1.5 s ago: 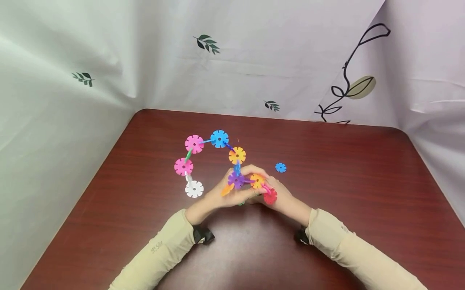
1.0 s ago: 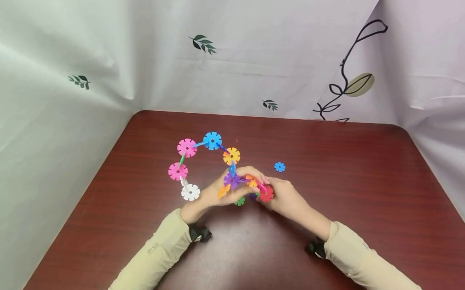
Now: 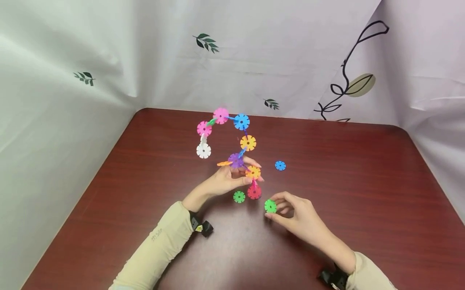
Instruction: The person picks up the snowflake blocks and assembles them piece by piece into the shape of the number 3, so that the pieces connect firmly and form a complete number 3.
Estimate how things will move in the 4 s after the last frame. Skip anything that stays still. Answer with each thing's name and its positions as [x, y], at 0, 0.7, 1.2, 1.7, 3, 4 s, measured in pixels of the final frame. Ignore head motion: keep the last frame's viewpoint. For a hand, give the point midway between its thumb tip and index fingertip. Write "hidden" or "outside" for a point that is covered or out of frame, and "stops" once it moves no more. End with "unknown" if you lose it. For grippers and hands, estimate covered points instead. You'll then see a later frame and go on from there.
multicolored snowflake block chain: [236, 160] [239, 171] [243, 175] [242, 177] [246, 179] [247, 181]
green snowflake block: [270, 207] [276, 201] [273, 197] [277, 201] [280, 197] [280, 197]
left hand: [255, 177] [263, 182] [266, 189] [265, 188] [264, 190] [266, 194]
right hand: [266, 212] [265, 202] [264, 204] [262, 206] [265, 200] [262, 199]

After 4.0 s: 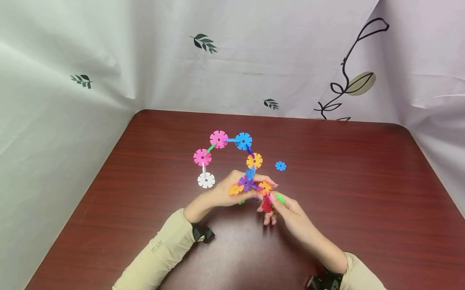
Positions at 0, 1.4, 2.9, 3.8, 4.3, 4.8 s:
multicolored snowflake block chain: [246, 183] [241, 169] [232, 171] [240, 175] [236, 158] [231, 182]
green snowflake block: [280, 199] [277, 203] [270, 202] [272, 196] [251, 195] [257, 204]
left hand: [266, 195] [262, 184] [261, 175] [271, 182] [265, 180] [262, 196]
right hand: [262, 201] [264, 201] [260, 211] [258, 207] [266, 201] [274, 167]

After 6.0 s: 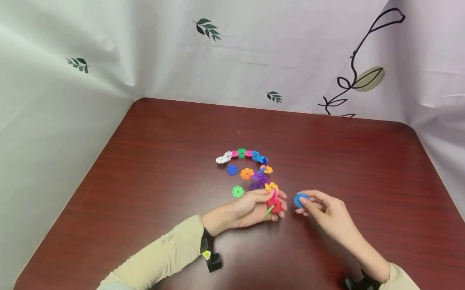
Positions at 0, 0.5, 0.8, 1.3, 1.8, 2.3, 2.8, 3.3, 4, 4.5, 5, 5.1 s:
multicolored snowflake block chain: [260, 179] [271, 190] [269, 189] [271, 193] [271, 192] [274, 191] [281, 189] [285, 192] [279, 199] stops
green snowflake block: [269, 212] [273, 223] [267, 226] [270, 231] [267, 232] [263, 227] [265, 224] [268, 225] [273, 238] [284, 244] stops
light blue snowflake block: [302, 201] [280, 207] [273, 214] [270, 204] [260, 213] [252, 222] [257, 223] [260, 225] [263, 239] [276, 251] stops
left hand: [280, 197] [281, 198] [278, 204] [274, 216] [258, 217] [251, 227] [252, 229] [254, 232] [256, 244] [236, 192] stops
right hand: [297, 201] [275, 208] [270, 214] [273, 206] [270, 234] [265, 230] [264, 228] [268, 228] [279, 227] [286, 233] [280, 244] [277, 247]

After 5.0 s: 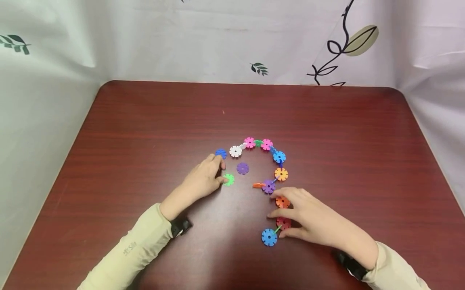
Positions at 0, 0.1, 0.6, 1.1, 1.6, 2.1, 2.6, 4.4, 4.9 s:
light blue snowflake block: [269, 237] [269, 237] [262, 235] [259, 230] [260, 227] [261, 230] [262, 232] [263, 234] [267, 235]
green snowflake block: [228, 180] [229, 180] [231, 200] [244, 224] [248, 223] [249, 222] [250, 227] [252, 230] [255, 233]
left hand: [223, 176] [226, 178] [232, 209] [243, 229] [242, 229] [244, 230] [246, 235] [246, 228] [243, 173]
right hand: [272, 230] [269, 233] [260, 234] [259, 233] [260, 231] [261, 232] [266, 232] [265, 242] [266, 240]

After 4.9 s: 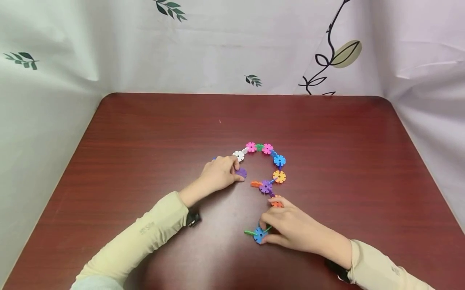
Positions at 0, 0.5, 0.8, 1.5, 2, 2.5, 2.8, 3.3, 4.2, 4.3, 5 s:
multicolored snowflake block chain: [266, 187] [266, 187] [268, 185] [267, 182] [268, 181] [273, 180] [273, 183] [277, 182] stops
light blue snowflake block: [260, 235] [258, 234] hidden hidden hidden hidden hidden hidden hidden hidden [280, 229]
green snowflake block: [249, 234] [248, 231] [252, 230] [249, 228] [250, 225] [252, 220] [251, 224] [267, 231] [266, 226] [266, 226] [270, 229]
purple snowflake block: [242, 174] [242, 174] [236, 185] [239, 225] [241, 228] [244, 224] [243, 229] [256, 232] [256, 227] [256, 227] [260, 230]
dark blue snowflake block: [214, 160] [214, 160] [214, 160] [214, 160] [214, 160] [214, 160] [214, 160] [216, 162] [216, 168] [217, 171] [240, 230]
left hand: [238, 177] [238, 179] [234, 190] [239, 222] [242, 224] [245, 220] [245, 224] [211, 166] [213, 171] [215, 176] [235, 236]
right hand: [259, 240] [249, 236] [252, 236] [249, 232] [249, 229] [250, 227] [249, 230] [262, 234] [264, 233] [263, 233] [269, 234]

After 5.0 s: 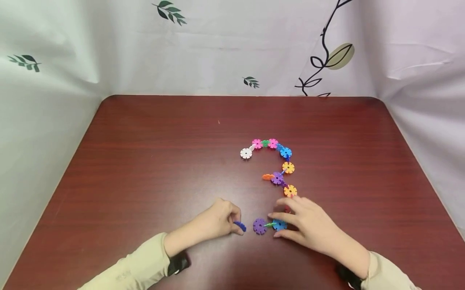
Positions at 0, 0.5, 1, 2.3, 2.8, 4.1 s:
multicolored snowflake block chain: [277, 178] [277, 177] [277, 178] [277, 176] [276, 177] [265, 178]
green snowflake block: [270, 225] [267, 223] [266, 221] [265, 215] [263, 220] [261, 224]
purple snowflake block: [260, 226] [257, 224] [257, 222] [256, 215] [256, 219] [251, 225]
dark blue snowflake block: [240, 226] [247, 220] [249, 217] [246, 211] [247, 215] [240, 224]
left hand: [236, 232] [247, 229] [248, 226] [241, 218] [242, 222] unknown
right hand: [269, 229] [259, 228] [257, 229] [256, 221] [255, 223] [271, 155]

